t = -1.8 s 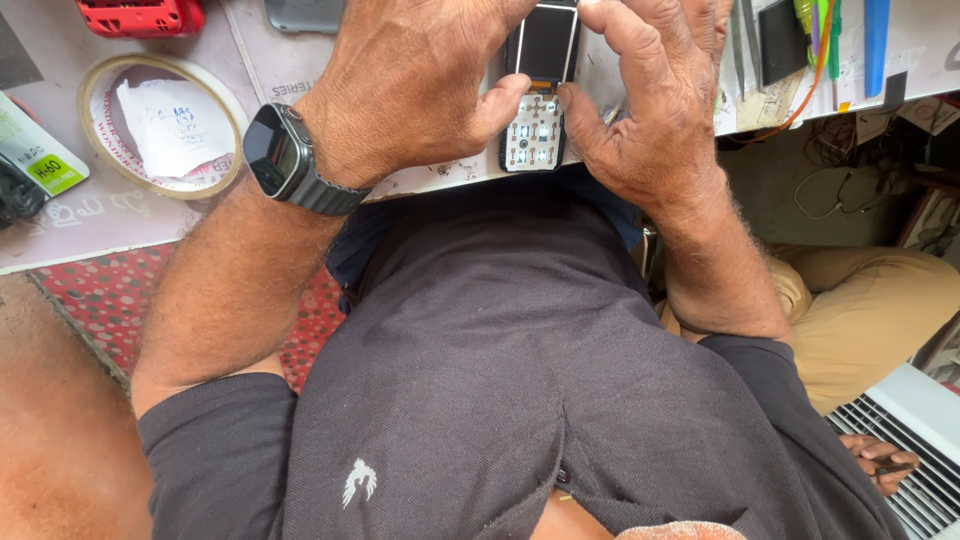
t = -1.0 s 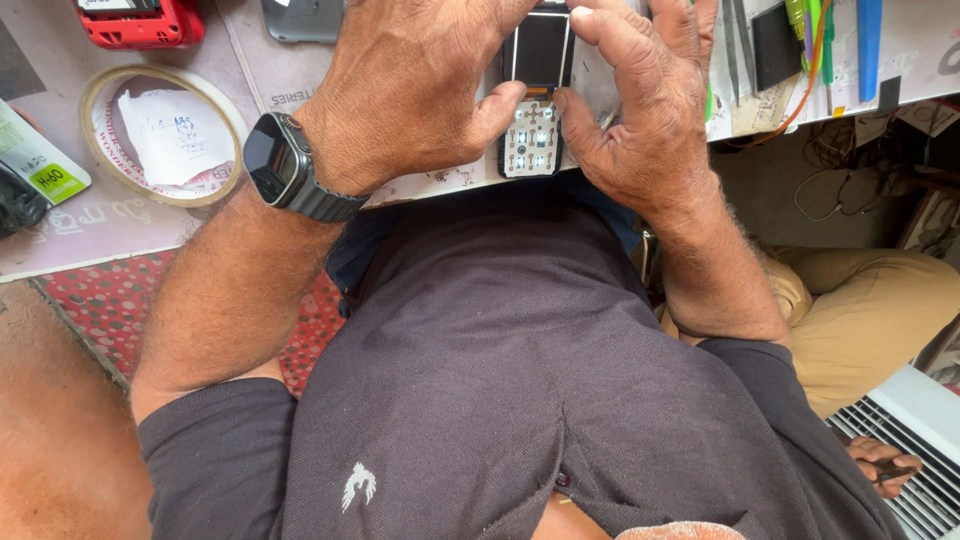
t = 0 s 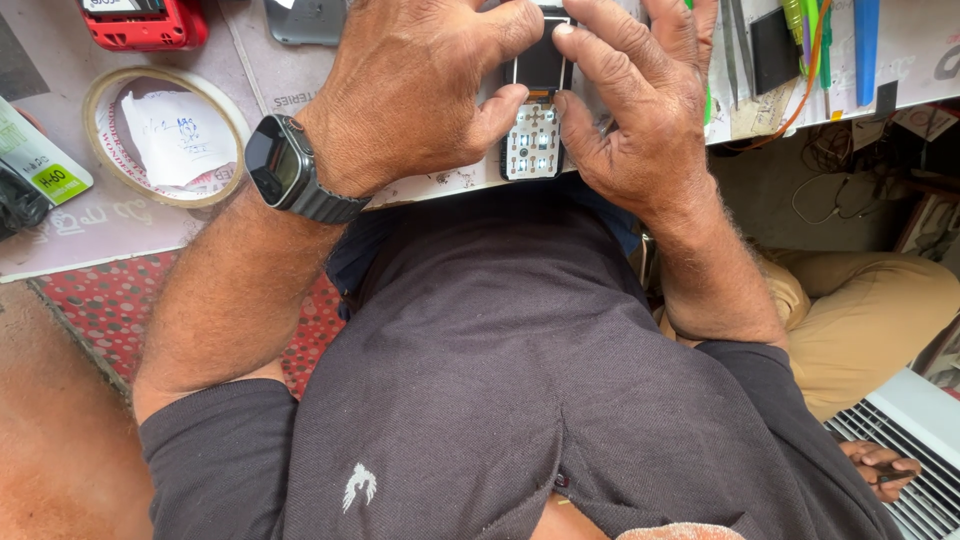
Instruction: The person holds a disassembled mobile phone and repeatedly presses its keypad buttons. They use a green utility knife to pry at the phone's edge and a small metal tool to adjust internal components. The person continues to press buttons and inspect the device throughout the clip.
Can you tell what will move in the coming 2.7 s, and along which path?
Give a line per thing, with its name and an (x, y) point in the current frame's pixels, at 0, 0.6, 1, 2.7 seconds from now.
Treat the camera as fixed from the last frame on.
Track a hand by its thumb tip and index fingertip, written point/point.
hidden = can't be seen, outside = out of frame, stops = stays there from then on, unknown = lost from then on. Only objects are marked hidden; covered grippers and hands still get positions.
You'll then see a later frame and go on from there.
right hand: (558, 92)/(558, 37) (567, 96)/(562, 39) (581, 98)/(579, 77) (764, 59)/(789, 64)

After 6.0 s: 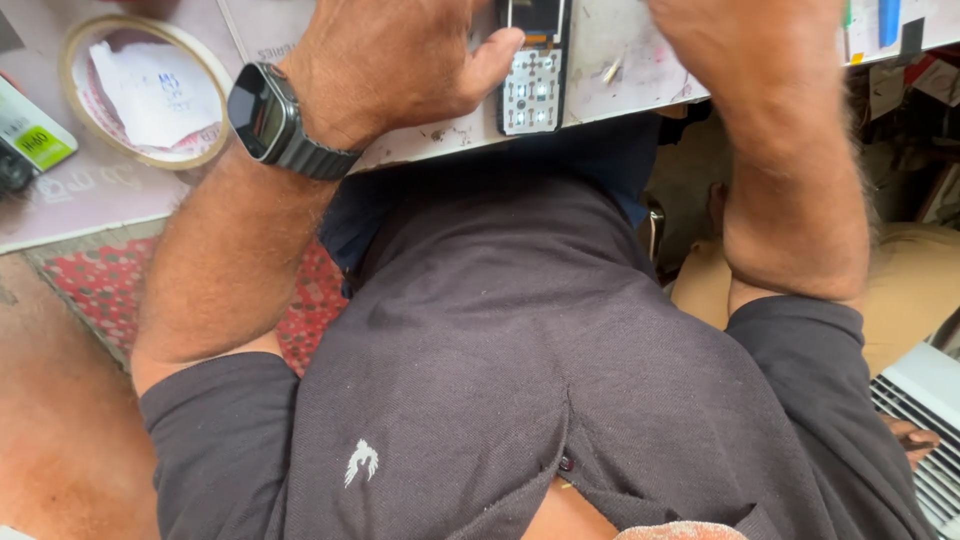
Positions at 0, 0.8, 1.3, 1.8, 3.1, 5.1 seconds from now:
disassembled black keypad phone: (534, 45) (540, 56) (538, 52) (537, 48) (541, 70) (533, 77)
thin dark metal pry tool: hidden hidden outside hidden (631, 41) hidden
left hand: (505, 41)/(465, 13) (532, 110)/(499, 21) (540, 117)/(510, 0) (546, 107)/outside (515, 29)/(496, 58) (511, 62)/(502, 67)

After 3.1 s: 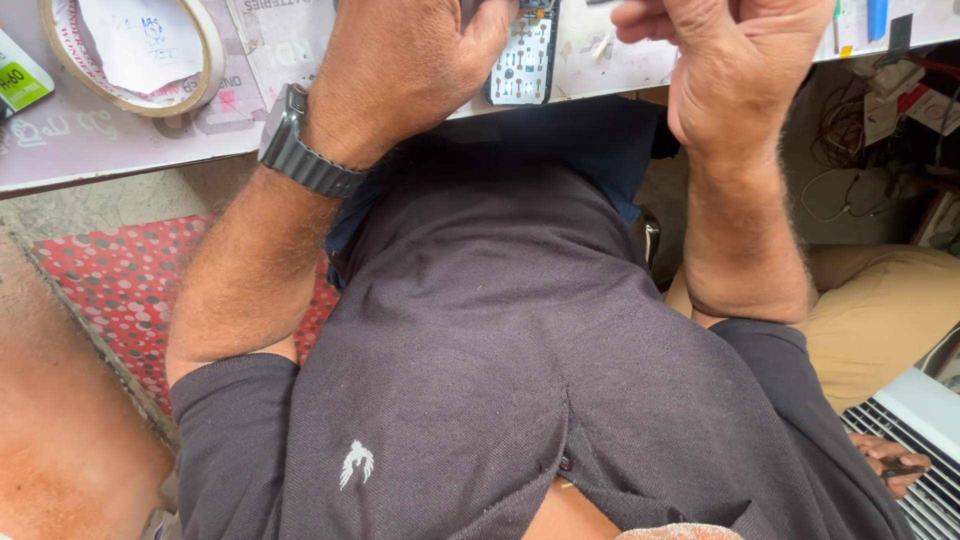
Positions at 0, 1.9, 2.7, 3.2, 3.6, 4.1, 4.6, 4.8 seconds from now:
disassembled black keypad phone: (525, 37) (518, 48) (513, 121) (521, 190) (529, 231) (545, 262) (546, 272) (547, 270)
thin dark metal pry tool: (615, 3) hidden (621, 119) (618, 200) (631, 247) (650, 297) (651, 317) (653, 323)
left hand: outside/(480, 25) (496, 32)/(487, 38) (463, 181)/(485, 151) (481, 260)/(498, 235) (492, 301)/(510, 286) (508, 335)/(521, 323) (495, 343)/(516, 331) (499, 341)/(519, 328)
right hand: outside outside (595, 120)/(613, 108) (609, 200)/(627, 187) (623, 247)/(637, 233) (654, 308)/(649, 292) (693, 337)/(680, 321) (693, 371)/(678, 375)

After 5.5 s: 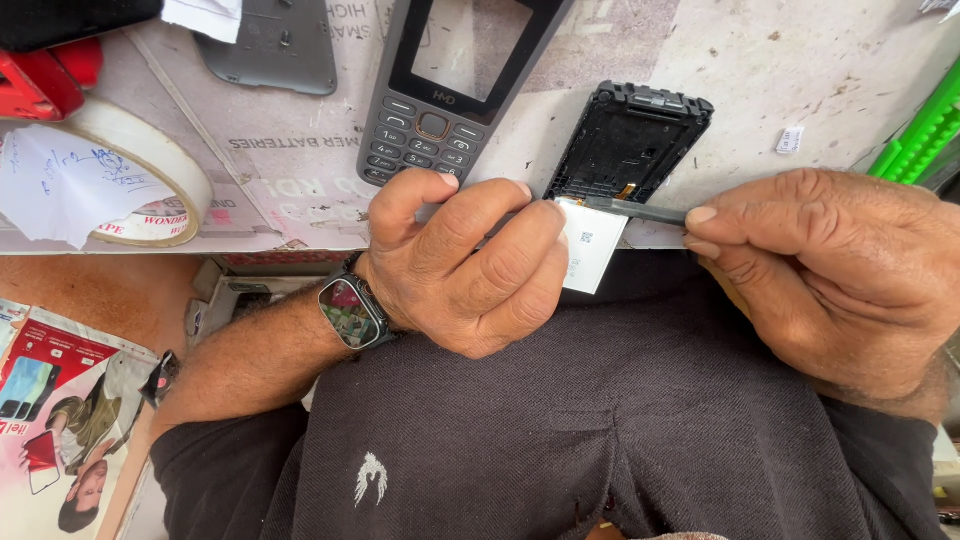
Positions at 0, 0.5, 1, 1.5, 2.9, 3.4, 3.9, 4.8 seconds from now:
disassembled black keypad phone: (610, 187) (608, 186) (608, 187) (608, 186) (607, 180) (606, 178) (580, 127) (566, 75)
thin dark metal pry tool: (690, 219) (683, 215) (691, 213) (679, 216) (674, 209) (670, 208) (689, 122) (672, 38)
left hand: (541, 251)/(560, 247) (543, 250)/(559, 243) (535, 245)/(556, 242) (537, 246)/(560, 241) (544, 237)/(559, 231) (534, 235)/(557, 231) (515, 168)/(532, 162) (542, 38)/(538, 5)
right hand: (692, 234)/(704, 221) (680, 229)/(696, 218) (685, 218)/(705, 211) (677, 225)/(693, 214) (670, 217)/(686, 214) (670, 223)/(685, 213) (675, 134)/(710, 100) (595, 56)/(630, 61)

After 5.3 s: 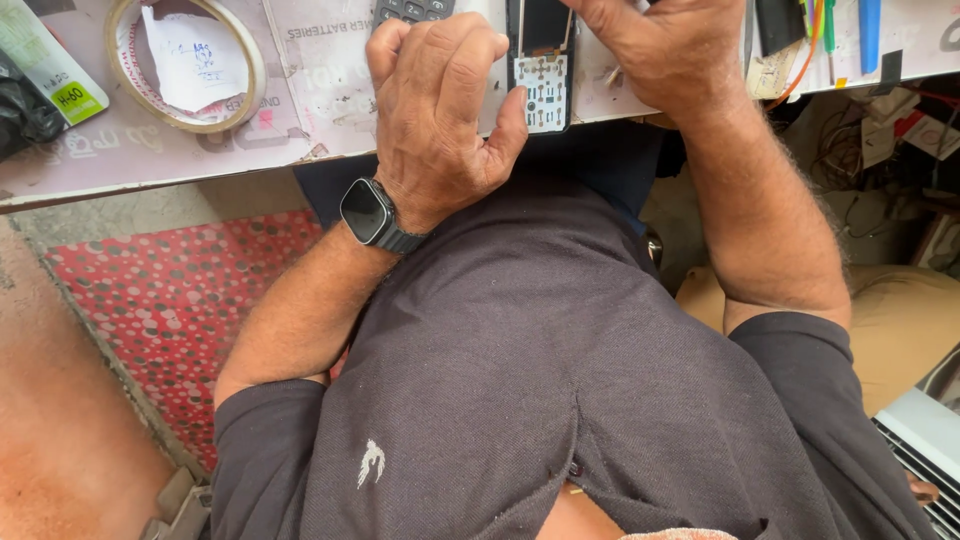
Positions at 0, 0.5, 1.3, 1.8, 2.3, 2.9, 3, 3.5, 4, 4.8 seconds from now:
disassembled black keypad phone: (540, 54) (535, 61) (535, 61) (535, 61) (535, 61) (535, 61) (535, 61) (549, 75) (516, 143) (507, 157)
thin dark metal pry tool: (655, 34) (697, 40) (587, 86) (602, 74) (672, 50) hidden hidden hidden hidden hidden
left hand: (504, 91)/(499, 33) (499, 103)/(501, 59) (497, 124)/(508, 102) (498, 127)/(508, 106) (495, 130)/(505, 112) (514, 174)/(514, 135) (515, 182)/(506, 142) (487, 145)/(463, 78) (513, 175)/(509, 79) (502, 161)/(500, 90)

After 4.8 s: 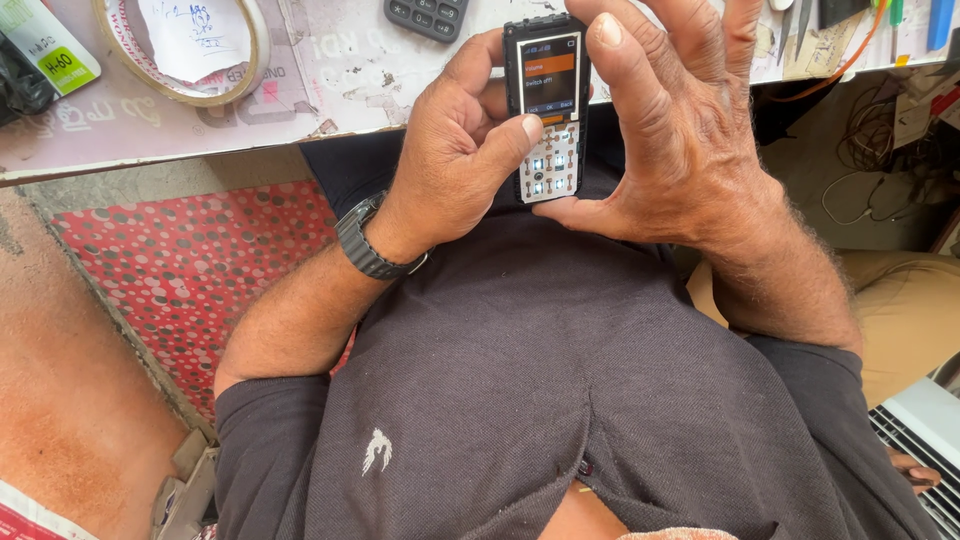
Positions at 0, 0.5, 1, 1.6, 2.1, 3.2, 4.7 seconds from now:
disassembled black keypad phone: (547, 114) (546, 112) (543, 114) (544, 113) (518, 96) (370, 115) (457, 90)
left hand: (534, 122)/(535, 41) (531, 119)/(533, 45) (531, 120)/(535, 33) (529, 118)/(540, 42) (467, 49)/(558, 44) (287, 92)/(408, 50) (411, 63)/(480, 21)
right hand: (572, 198)/(620, 49) (570, 197)/(615, 41) (564, 198)/(608, 36) (561, 194)/(606, 27) (535, 194)/outside outside (536, 151)/(566, 95)

